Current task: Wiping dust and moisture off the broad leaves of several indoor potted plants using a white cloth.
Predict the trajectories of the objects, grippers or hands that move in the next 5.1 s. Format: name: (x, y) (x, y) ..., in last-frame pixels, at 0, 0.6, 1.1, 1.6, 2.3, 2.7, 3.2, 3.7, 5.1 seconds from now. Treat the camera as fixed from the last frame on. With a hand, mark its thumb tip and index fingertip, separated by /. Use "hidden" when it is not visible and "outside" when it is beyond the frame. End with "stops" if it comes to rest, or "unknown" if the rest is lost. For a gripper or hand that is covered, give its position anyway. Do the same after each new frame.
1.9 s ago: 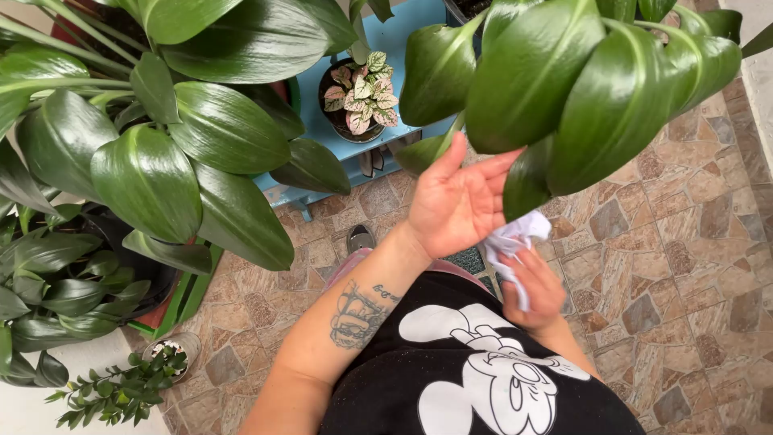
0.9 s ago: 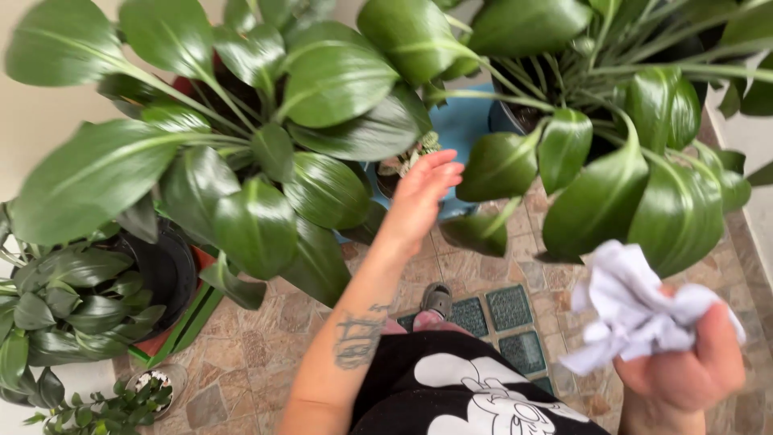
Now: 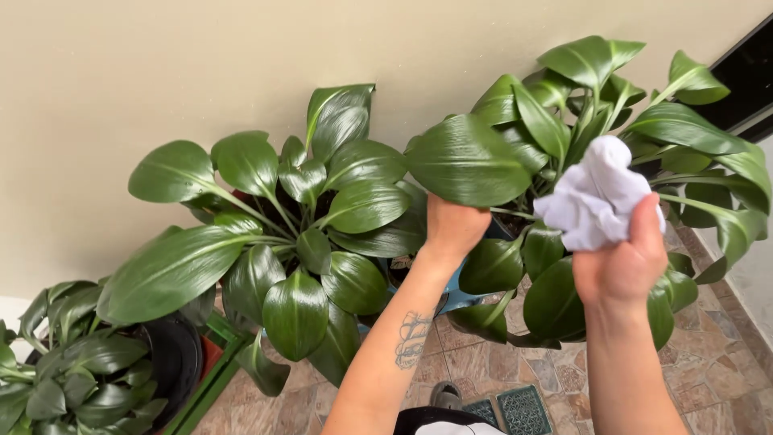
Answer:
white cloth: (595, 198) (503, 128) (478, 156) (556, 181) (464, 201) (516, 256) (538, 245) (519, 255) (549, 217)
left hand: (489, 191)/(491, 173) (423, 138)/(484, 117) (421, 157)/(471, 135) (411, 153)/(478, 135) (427, 151)/(475, 146) (450, 126)/(466, 127) (452, 141)/(460, 142) (458, 199)/(445, 184) (471, 204)/(457, 192)
right hand: (653, 193)/(616, 162) (495, 159)/(495, 124) (432, 200)/(427, 152) (638, 157)/(576, 141) (457, 246)/(437, 214) (569, 218)/(523, 215) (596, 213)/(544, 200) (578, 217)/(527, 210) (617, 197)/(566, 173)

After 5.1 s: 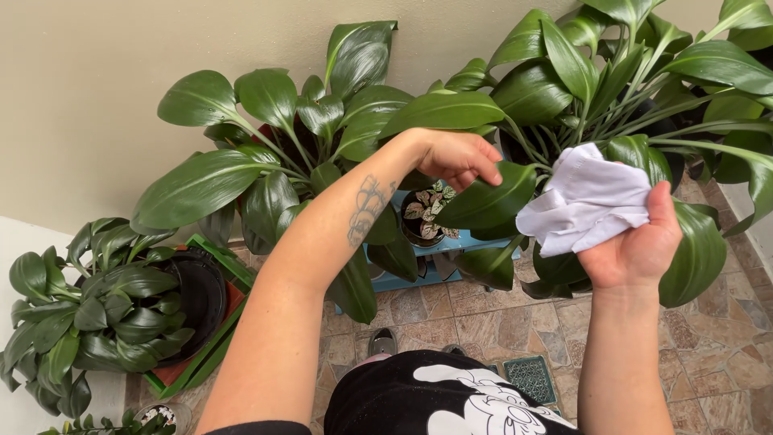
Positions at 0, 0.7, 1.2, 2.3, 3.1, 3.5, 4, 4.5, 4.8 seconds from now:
white cloth: (583, 199) (526, 159) (498, 205) (666, 174) (651, 124) (605, 67) (606, 63) (573, 126) (738, 57)
left hand: (498, 180)/(485, 166) (452, 149)/(523, 150) (445, 149)/(516, 158) (523, 111)/(514, 100) (566, 105)/(551, 113) (551, 41)/(615, 53) (517, 73)/(579, 79) (519, 40)/(598, 36) outside/(543, 18)
right hand: (663, 182)/(608, 152) (504, 182)/(500, 155) (487, 239)/(472, 211) (743, 118)/(671, 125) (690, 57)/(640, 86) (628, 72)/(595, 73) (578, 108)/(573, 67) (631, 116)/(578, 145) outside/(769, 18)

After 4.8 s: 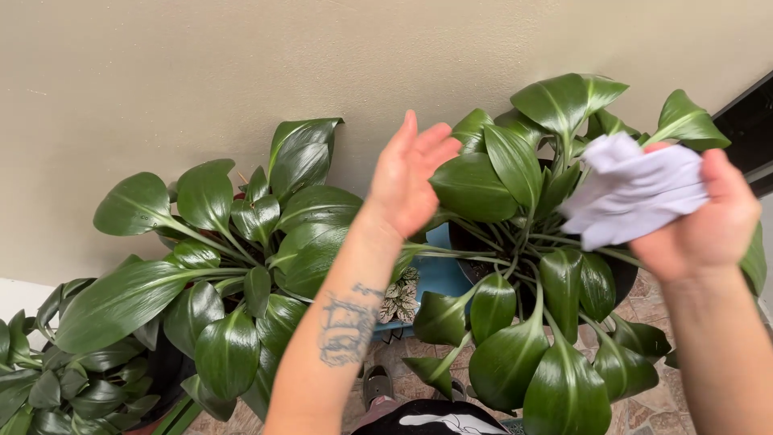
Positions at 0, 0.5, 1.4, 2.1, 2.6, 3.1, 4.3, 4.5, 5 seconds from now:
white cloth: (630, 188) (592, 195) (531, 127) (627, 108) (561, 163) (543, 134) (512, 133) (554, 129) (601, 170)
left hand: (401, 116)/(451, 129) (494, 145)/(489, 168) (485, 114)/(571, 133) (452, 108)/(448, 145) (491, 100)/(495, 133) (454, 89)/(538, 114) (427, 85)/(520, 91) (429, 63)/(472, 92) (444, 173)/(475, 164)
right hand: (711, 152)/(652, 159) (664, 162)/(604, 147) (565, 99)/(517, 104) (736, 57)/(647, 47) (633, 108)/(562, 112) (571, 111)/(542, 104) (564, 75)/(498, 86) (637, 53)/(551, 69) (695, 83)/(602, 113)

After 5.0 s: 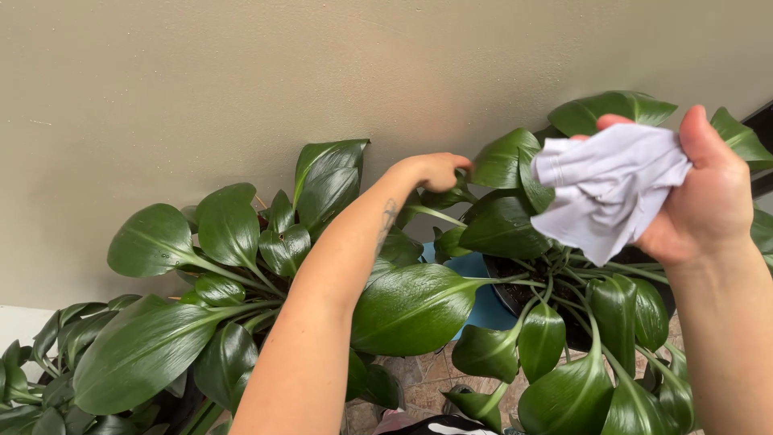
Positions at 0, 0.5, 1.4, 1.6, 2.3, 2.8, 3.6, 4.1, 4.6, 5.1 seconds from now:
white cloth: (608, 187) (582, 203) (526, 169) (504, 162) (493, 152) (473, 160) (481, 156) (500, 165) (536, 170) (531, 165)
left hand: (444, 183)/(475, 174) (435, 189)/(429, 182) (461, 156)/(457, 162) (467, 145)/(474, 158) (414, 111)/(488, 140) (408, 112)/(485, 126) (412, 115)/(480, 153) (413, 74)/(443, 112) (472, 130)/(479, 111) (498, 135)/(500, 127)
right hand: (705, 102)/(610, 130) (658, 123)/(573, 149) (548, 134)/(528, 131) (517, 140)/(510, 130) (471, 161)/(476, 143) (521, 129)/(480, 127) (453, 155)/(452, 139) (577, 100)/(509, 100) (551, 147)/(536, 117) (560, 154)/(543, 147)

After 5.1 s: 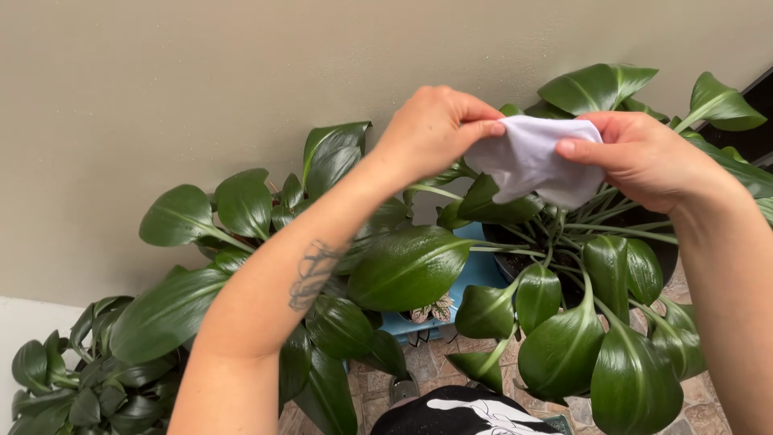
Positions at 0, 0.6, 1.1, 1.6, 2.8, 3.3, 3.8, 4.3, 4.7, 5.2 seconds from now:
white cloth: (536, 157) (548, 150) (534, 183) (505, 172) (511, 149) (458, 143) (551, 138) (472, 126) (460, 117) (487, 218)
left hand: (499, 128)/(502, 120) (433, 161)/(438, 166) (412, 218)/(421, 200) (469, 208)/(475, 189) (382, 106)/(459, 142) (382, 119)/(471, 128) (361, 103)/(460, 114) (424, 113)/(468, 106) (417, 108)/(476, 110) (390, 90)/(453, 106)
right hand: (565, 144)/(548, 139) (567, 134)/(548, 111) (542, 177)/(529, 145) (486, 207)/(507, 155) (511, 148)/(506, 131) (438, 176)/(440, 143) (616, 94)/(570, 83) (466, 147)/(472, 118) (443, 153)/(443, 118) (535, 173)/(482, 170)

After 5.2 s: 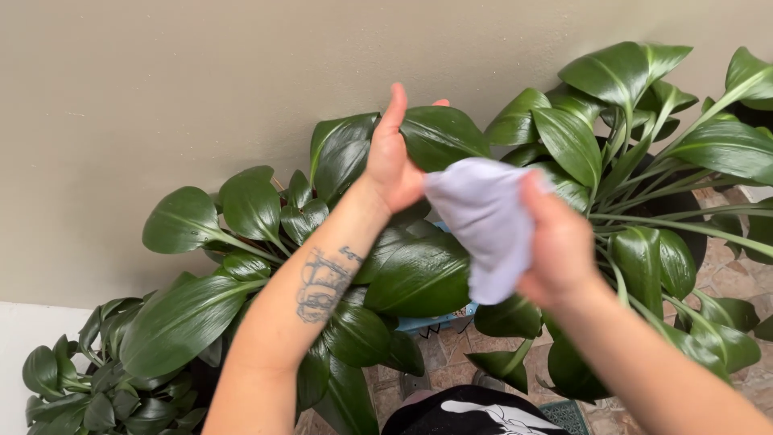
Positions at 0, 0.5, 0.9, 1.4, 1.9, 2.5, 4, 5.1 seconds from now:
white cloth: (486, 220) (596, 166) (485, 125) (625, 139) (624, 212) (594, 199) (479, 239) (742, 197)
left hand: (379, 87)/(446, 102) (400, 106)/(427, 116) (427, 105)/(465, 118) (392, 109)/(363, 96) (468, 206)/(466, 205) (480, 209)/(471, 190) (510, 128)/(495, 170) (598, 212)/(575, 194)
right hand: (534, 172)/(478, 170) (692, 103)/(615, 89) (505, 152)/(474, 121) (626, 121)/(658, 59) (633, 180)/(615, 169) (612, 164)/(593, 169) (501, 252)/(468, 231) (759, 178)/(742, 160)

